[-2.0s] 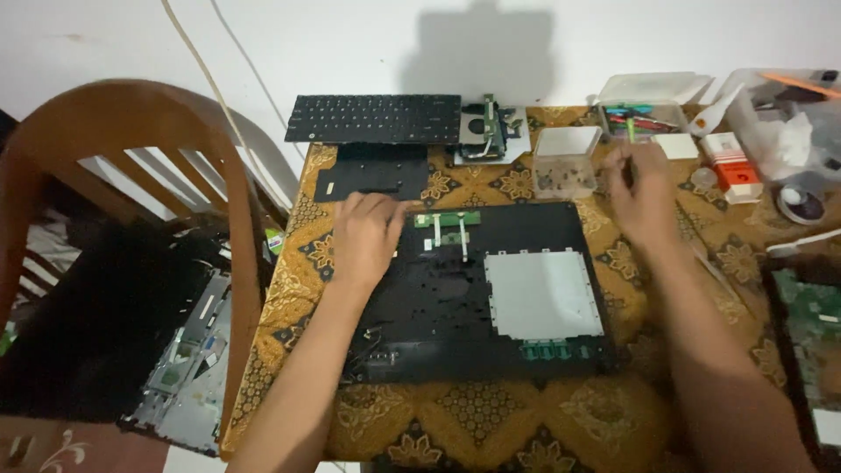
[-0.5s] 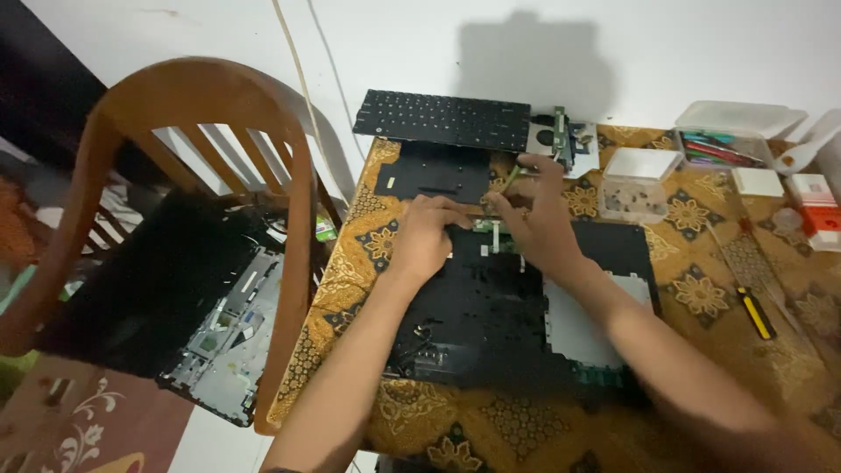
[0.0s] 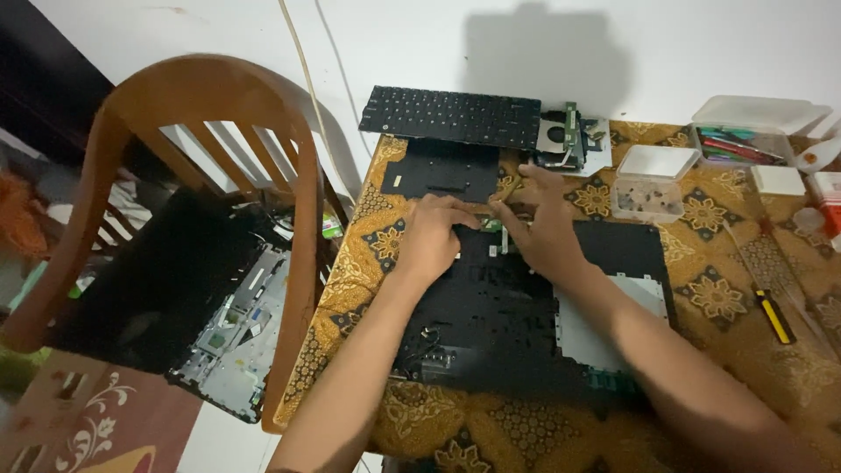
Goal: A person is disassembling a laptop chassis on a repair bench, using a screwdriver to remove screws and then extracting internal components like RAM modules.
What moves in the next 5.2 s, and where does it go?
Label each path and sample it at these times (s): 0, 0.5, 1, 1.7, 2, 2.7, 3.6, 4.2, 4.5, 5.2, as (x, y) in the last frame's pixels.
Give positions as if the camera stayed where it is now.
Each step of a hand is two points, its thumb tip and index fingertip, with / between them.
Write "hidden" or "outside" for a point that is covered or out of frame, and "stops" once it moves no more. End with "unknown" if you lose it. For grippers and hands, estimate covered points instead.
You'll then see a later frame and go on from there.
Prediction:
green-handled precision screwdriver: (510, 188) (505, 198) (499, 198) (500, 202) (498, 203) (495, 203) (499, 203) (502, 202) (498, 201) (494, 202)
right hand: (495, 202)/(521, 164) (489, 211)/(511, 174) (489, 213)/(507, 176) (488, 217)/(508, 183) (491, 217)/(506, 179) (488, 216)/(499, 180) (486, 213)/(504, 179) (492, 215)/(509, 180) (488, 215)/(502, 180) (486, 214)/(496, 179)

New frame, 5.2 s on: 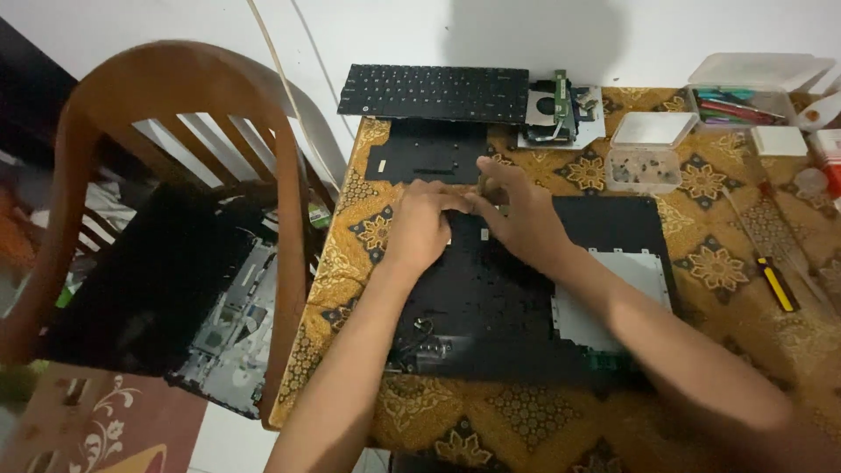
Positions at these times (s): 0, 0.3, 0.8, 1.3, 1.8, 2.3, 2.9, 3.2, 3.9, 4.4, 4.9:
left hand: (440, 204)/(473, 212) (439, 205)/(466, 211) (440, 207)/(462, 212) (438, 203)/(468, 211) (437, 206)/(470, 213) (451, 208)/(477, 206) (476, 208)/(481, 204) (477, 211)/(477, 205) (475, 209)/(476, 204) (474, 212)/(475, 204) (456, 211)/(472, 208)
right hand: (475, 196)/(483, 158) (478, 198)/(484, 154) (480, 191)/(491, 148) (479, 195)/(490, 148) (481, 192)/(488, 145) (478, 198)/(482, 153) (476, 201)/(477, 155) (478, 196)/(481, 146) (482, 194)/(486, 142) stops

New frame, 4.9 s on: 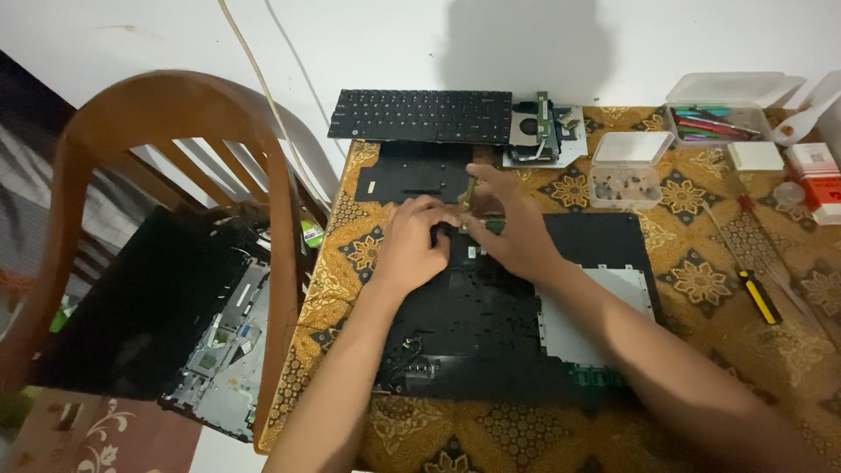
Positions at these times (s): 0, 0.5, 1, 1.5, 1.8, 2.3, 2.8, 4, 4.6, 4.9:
green-handled precision screwdriver: (469, 192) (466, 194) (466, 199) (467, 195) (470, 191) (472, 189) (485, 184) (496, 178) stops
left hand: (442, 230)/(457, 227) (434, 232)/(459, 227) (434, 230)/(459, 226) (434, 230)/(458, 225) (434, 232)/(456, 228) (435, 232)/(458, 228) (452, 235)/(463, 228) (459, 232)/(454, 227) (459, 227)/(456, 226) (453, 215)/(456, 215)
right hand: (464, 214)/(470, 162) (469, 211)/(467, 168) (462, 217)/(466, 173) (462, 216)/(469, 169) (467, 211)/(475, 161) (470, 213)/(477, 161) (480, 204)/(498, 153) (484, 198)/(514, 145) stops

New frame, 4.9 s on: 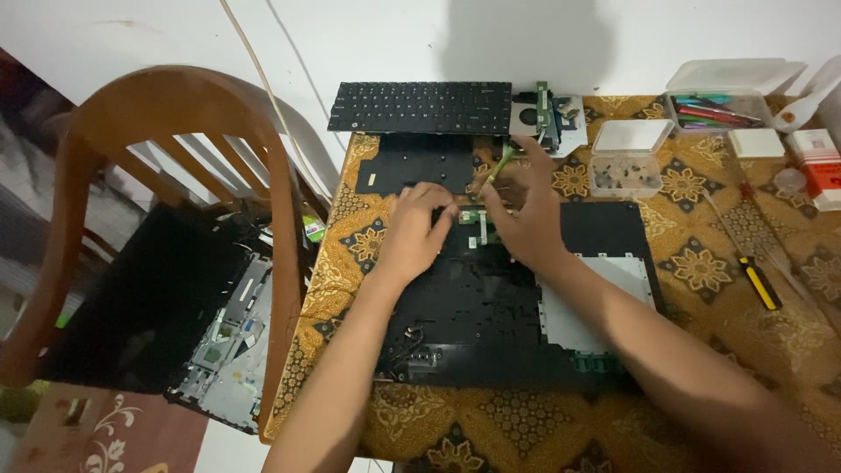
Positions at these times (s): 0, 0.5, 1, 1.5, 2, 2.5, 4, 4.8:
green-handled precision screwdriver: (499, 166) (476, 172) (485, 169) (635, 102) (658, 150) (688, 175) (656, 224) (656, 224)
small green circuit board with white ribbon cables: (477, 215) (477, 215) (477, 215) (477, 215) (477, 215) (496, 228) (587, 232) (596, 226)
left hand: (454, 206)/(457, 206) (451, 189)/(462, 196) (455, 191)/(469, 190) (462, 228)/(466, 199) (464, 227)/(468, 207) (465, 221)/(466, 216) (470, 230)/(478, 225) (479, 236)/(482, 233)
right hand: (491, 186)/(519, 134) (465, 203)/(461, 187) (474, 194)/(471, 189) (608, 126)/(612, 119) (642, 176)/(638, 169) (675, 200)/(659, 190) (611, 255)/(599, 236) (618, 252)/(608, 233)

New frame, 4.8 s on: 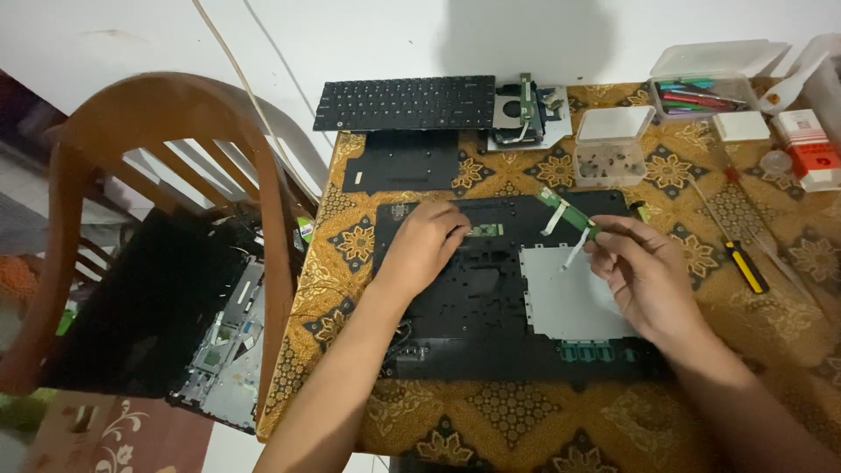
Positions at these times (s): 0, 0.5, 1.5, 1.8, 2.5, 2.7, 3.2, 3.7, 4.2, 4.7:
small green circuit board with white ribbon cables: (569, 214) (570, 213) (570, 212) (570, 213) (553, 200) (540, 119) (512, 107) (520, 106) stops
right hand: (603, 241)/(592, 222) (600, 240)/(591, 222) (602, 238)/(593, 222) (601, 240)/(593, 222) (587, 227)/(580, 212) (552, 140)/(560, 127) (521, 122)/(527, 104) (634, 221)/(635, 199) (645, 237)/(641, 234) (647, 249)/(645, 189)

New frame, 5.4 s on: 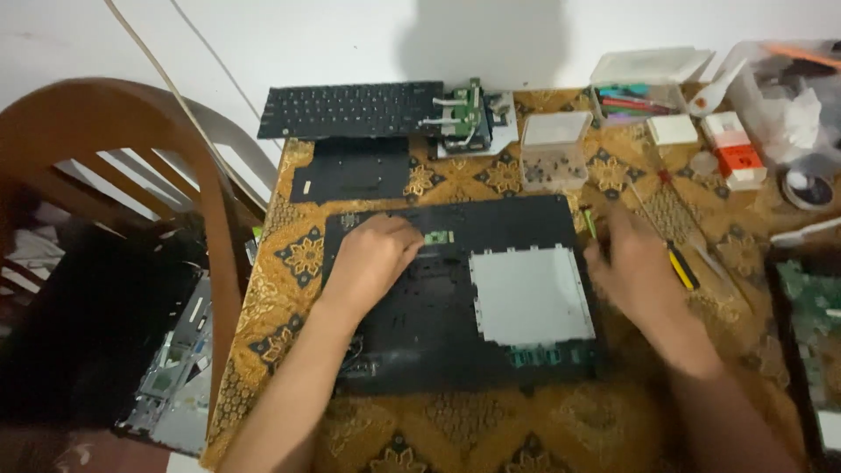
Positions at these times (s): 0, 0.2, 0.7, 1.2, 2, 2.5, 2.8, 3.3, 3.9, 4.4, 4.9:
green-handled precision screwdriver: (591, 225) (590, 224) (592, 226) (591, 225) (593, 227) (638, 238) (623, 285) (627, 325) (639, 324) (648, 306) (607, 306)
left hand: (416, 244)/(418, 241) (416, 243)/(416, 240) (420, 246)/(420, 238) (422, 242)/(421, 239) (408, 256)/(424, 248) (319, 323)/(322, 288) (320, 406)/(311, 375) (406, 282)/(410, 260) (517, 236)/(516, 186) (352, 270)/(329, 232) (360, 297)/(316, 265)
right hand: (586, 245)/(597, 225) (588, 249)/(597, 234) (597, 248)/(601, 237) (591, 242)/(600, 230) (600, 248)/(610, 225) (637, 262)/(634, 251) (603, 288)/(619, 258) (590, 322)/(614, 281) (604, 320)/(619, 291) (630, 308)/(642, 297) (574, 299)/(598, 272)

